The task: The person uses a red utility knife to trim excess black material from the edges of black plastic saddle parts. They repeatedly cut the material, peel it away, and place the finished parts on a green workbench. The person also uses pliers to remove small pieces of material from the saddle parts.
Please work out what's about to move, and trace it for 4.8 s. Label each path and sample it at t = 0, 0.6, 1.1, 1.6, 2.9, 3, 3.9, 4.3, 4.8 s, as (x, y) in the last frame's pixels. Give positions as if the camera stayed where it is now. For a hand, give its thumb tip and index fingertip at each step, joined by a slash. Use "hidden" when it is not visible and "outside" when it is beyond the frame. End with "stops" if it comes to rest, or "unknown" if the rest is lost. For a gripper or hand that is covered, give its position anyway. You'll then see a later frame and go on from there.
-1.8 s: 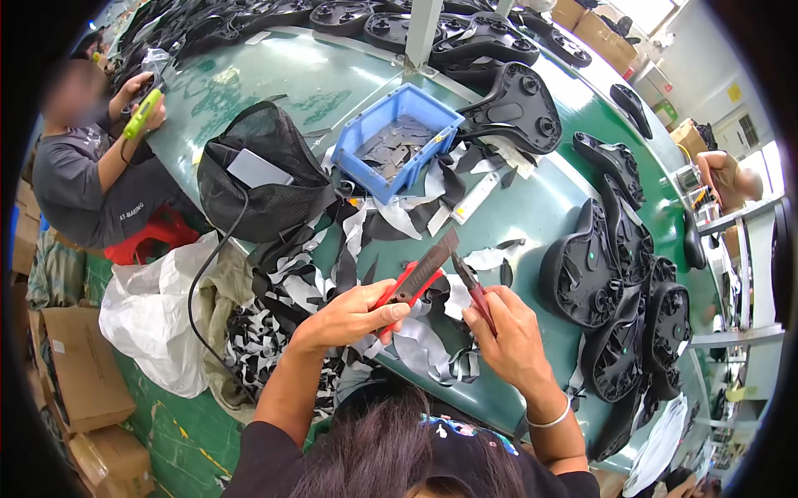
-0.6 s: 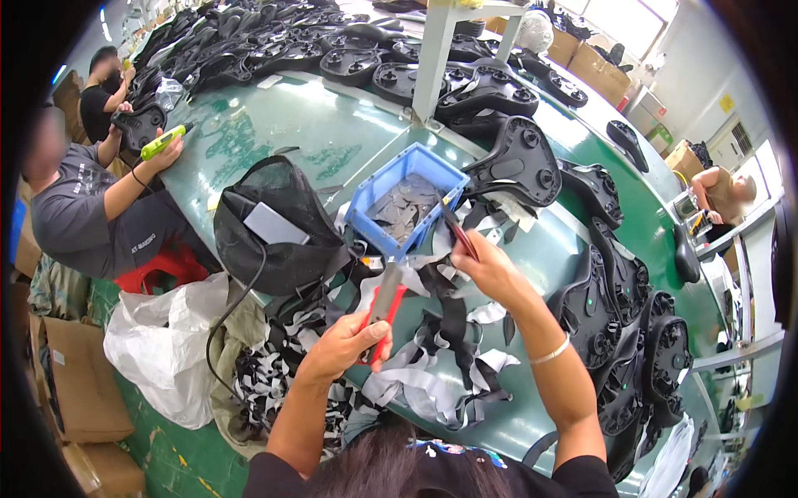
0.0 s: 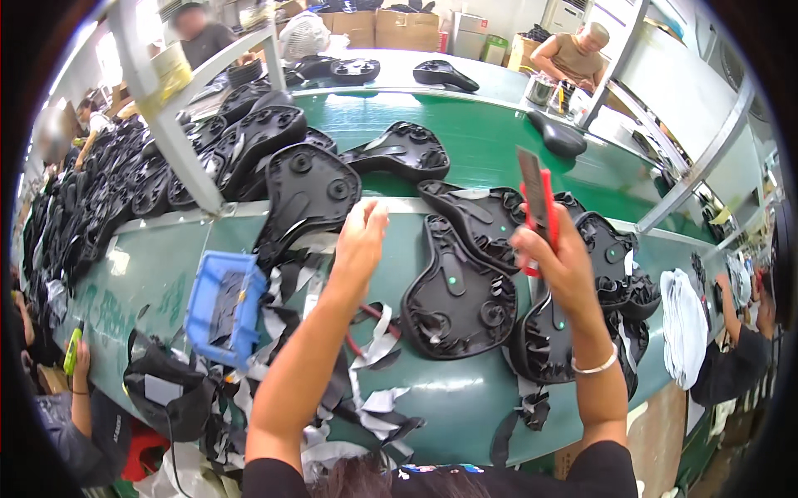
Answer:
red utility knife: (540, 212) (518, 315) (475, 177) (373, 155) (453, 411) (459, 431) (455, 389) (467, 416) (451, 409)
black plastic saddle: (307, 194) (307, 194) (303, 193) (255, 134) hidden hidden hidden hidden hidden
black saddle with green sticker: (401, 152) (414, 157) (380, 156) (343, 161) (374, 426) (374, 435) (393, 447) (395, 452) (383, 429)
black and white trim strip: hidden hidden hidden hidden hidden hidden hidden (348, 397) (379, 353)
left hand: (382, 206)/(382, 204) (384, 149)/(384, 152) (271, 193)/(258, 203) (275, 168)/(278, 172) (348, 375)/(341, 385) (343, 385)/(342, 393) (433, 412)/(420, 406) (405, 390)/(403, 405) (378, 357)/(372, 352)
right hand: (512, 238)/(516, 215) (500, 332)/(503, 317) (463, 207)/(475, 183) (381, 177)/(388, 167) (475, 436)/(460, 414) (470, 452)/(462, 424) (451, 414)/(454, 372) (484, 440)/(472, 416) (467, 435)/(460, 404)

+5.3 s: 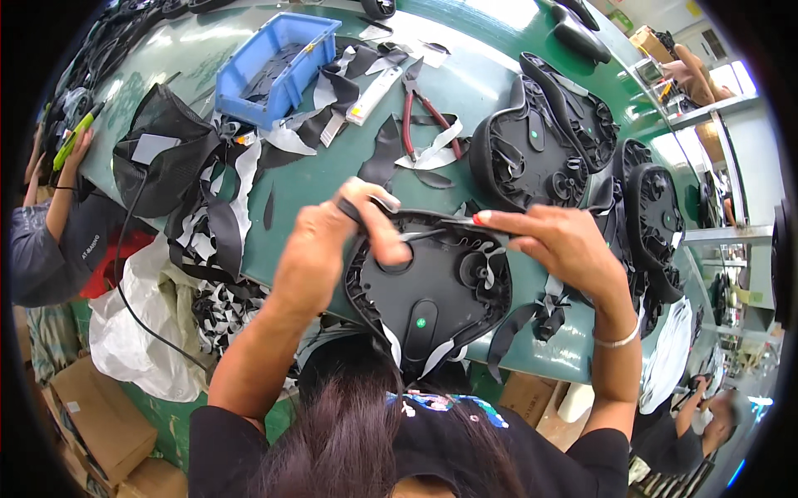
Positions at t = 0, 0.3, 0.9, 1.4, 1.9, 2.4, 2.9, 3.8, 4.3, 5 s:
red utility knife: (480, 223) (518, 293) (494, 338) (660, 191) (564, 29) outside (508, 270) (513, 253) (521, 236) (497, 245)
black saddle with green sticker: (426, 289) (420, 288) (420, 288) (406, 30) outside outside hidden hidden hidden hidden
black padded saddle: (581, 37) (581, 37) (581, 37) (581, 37) outside outside (382, 234) (386, 258) (401, 261) (409, 256)
black and white trim strip: (374, 209) (404, 140) (309, 133) hidden hidden hidden hidden hidden hidden hidden
left hand: (341, 188)/(389, 219) (378, 206)/(377, 188) (285, 54)/(310, 74) (369, 57)/(391, 77) (467, 210)/(462, 223) (457, 146)/(469, 180) (364, 163)/(366, 154) (351, 195)/(340, 180) (452, 215)/(446, 212) (428, 180)/(401, 176)
right hand: (520, 247)/(495, 215) (526, 321)/(526, 277) (487, 361)/(508, 317) (633, 188)/(653, 177) (550, 22)/(558, 24) (544, 8)/(538, 3) (481, 301)/(489, 254) (490, 277)/(528, 231) (495, 264)/(523, 209) (505, 283)/(506, 240)

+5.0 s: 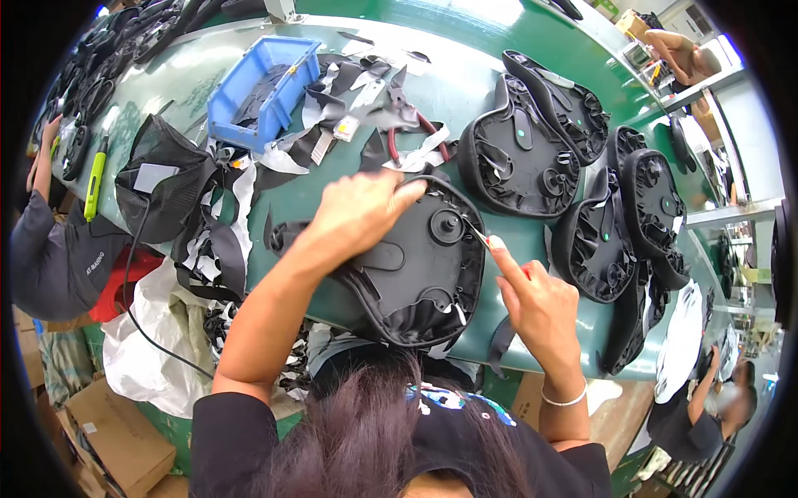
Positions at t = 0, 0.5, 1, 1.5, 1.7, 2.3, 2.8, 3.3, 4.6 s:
red utility knife: (491, 247) (530, 276) (513, 242) (517, 278) (497, 287) (490, 326) (510, 250) (519, 303) (462, 332)
black padded saddle: (405, 264) (410, 277) (413, 285) (411, 290) (414, 294) (412, 278) (429, 298) (429, 298) hidden
black saddle with green sticker: (517, 154) (517, 154) (517, 154) (517, 154) (517, 154) (517, 154) (517, 154) (517, 154) (428, 250)
black and white trim strip: hidden hidden hidden hidden hidden (435, 211) (340, 229) (476, 221) hidden
left hand: (418, 188)/(393, 185) (412, 205)/(385, 207) (426, 223)/(411, 208) (461, 253)/(465, 250) (465, 249)/(466, 245) (410, 165)/(418, 166) (227, 164)/(255, 185) (482, 147)/(484, 178) (398, 187)/(399, 180)
right hand: (503, 283)/(499, 240) (500, 302)/(535, 253) (490, 269)/(495, 235) (508, 295)/(525, 257) (497, 314)/(507, 274) (503, 358)/(505, 316) (533, 279)/(508, 240) (523, 335)/(527, 292) (454, 357)/(456, 326)

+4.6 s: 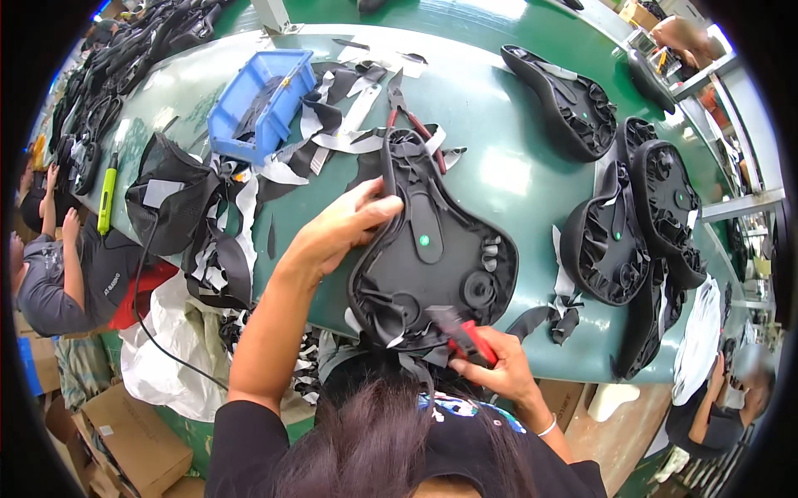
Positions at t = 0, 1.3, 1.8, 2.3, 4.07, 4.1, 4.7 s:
red utility knife: (466, 339) (599, 218) (480, 261) (508, 356) (506, 233) (512, 239) (502, 264)
black saddle with green sticker: (430, 255) (387, 286) (396, 292) (402, 312) (397, 296) (399, 295) (390, 266)
left hand: (393, 194)/(399, 185) (327, 251)/(285, 219) (410, 229)/(391, 223) (392, 254)/(370, 253) (458, 261)/(447, 256) (459, 259)/(448, 255) (352, 169)/(367, 170)
right hand: (458, 365)/(460, 333) (560, 229)/(576, 199) (503, 299)/(482, 258) (503, 366)/(522, 320) (479, 267)/(500, 224) (490, 274)/(510, 228) (525, 302)/(511, 259)

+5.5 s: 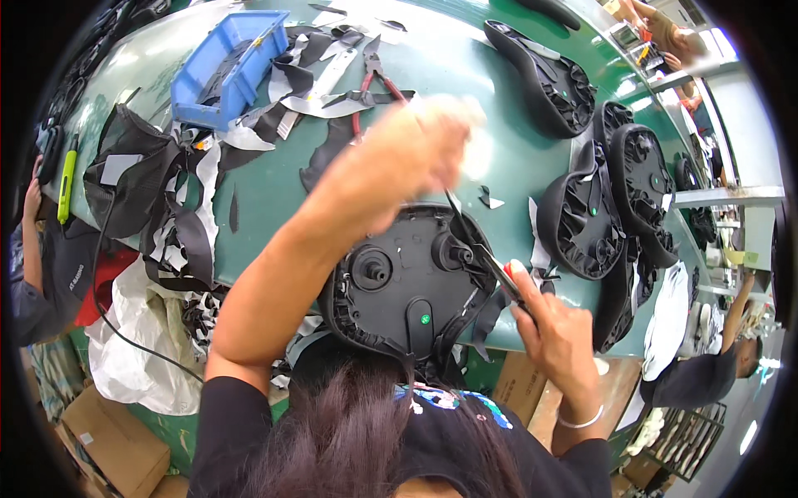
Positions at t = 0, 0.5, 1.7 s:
red utility knife: (507, 283) (574, 273) outside
black saddle with green sticker: (411, 286) (392, 280) outside
black padded saddle: (549, 11) (549, 11) outside
black and white trim strip: (454, 199) (325, 172) hidden
left hand: (486, 140)/(465, 176) (392, 201)/(376, 195) (461, 155)/(445, 164)
right hand: (516, 313)/(515, 265) (554, 293)/(576, 264) outside

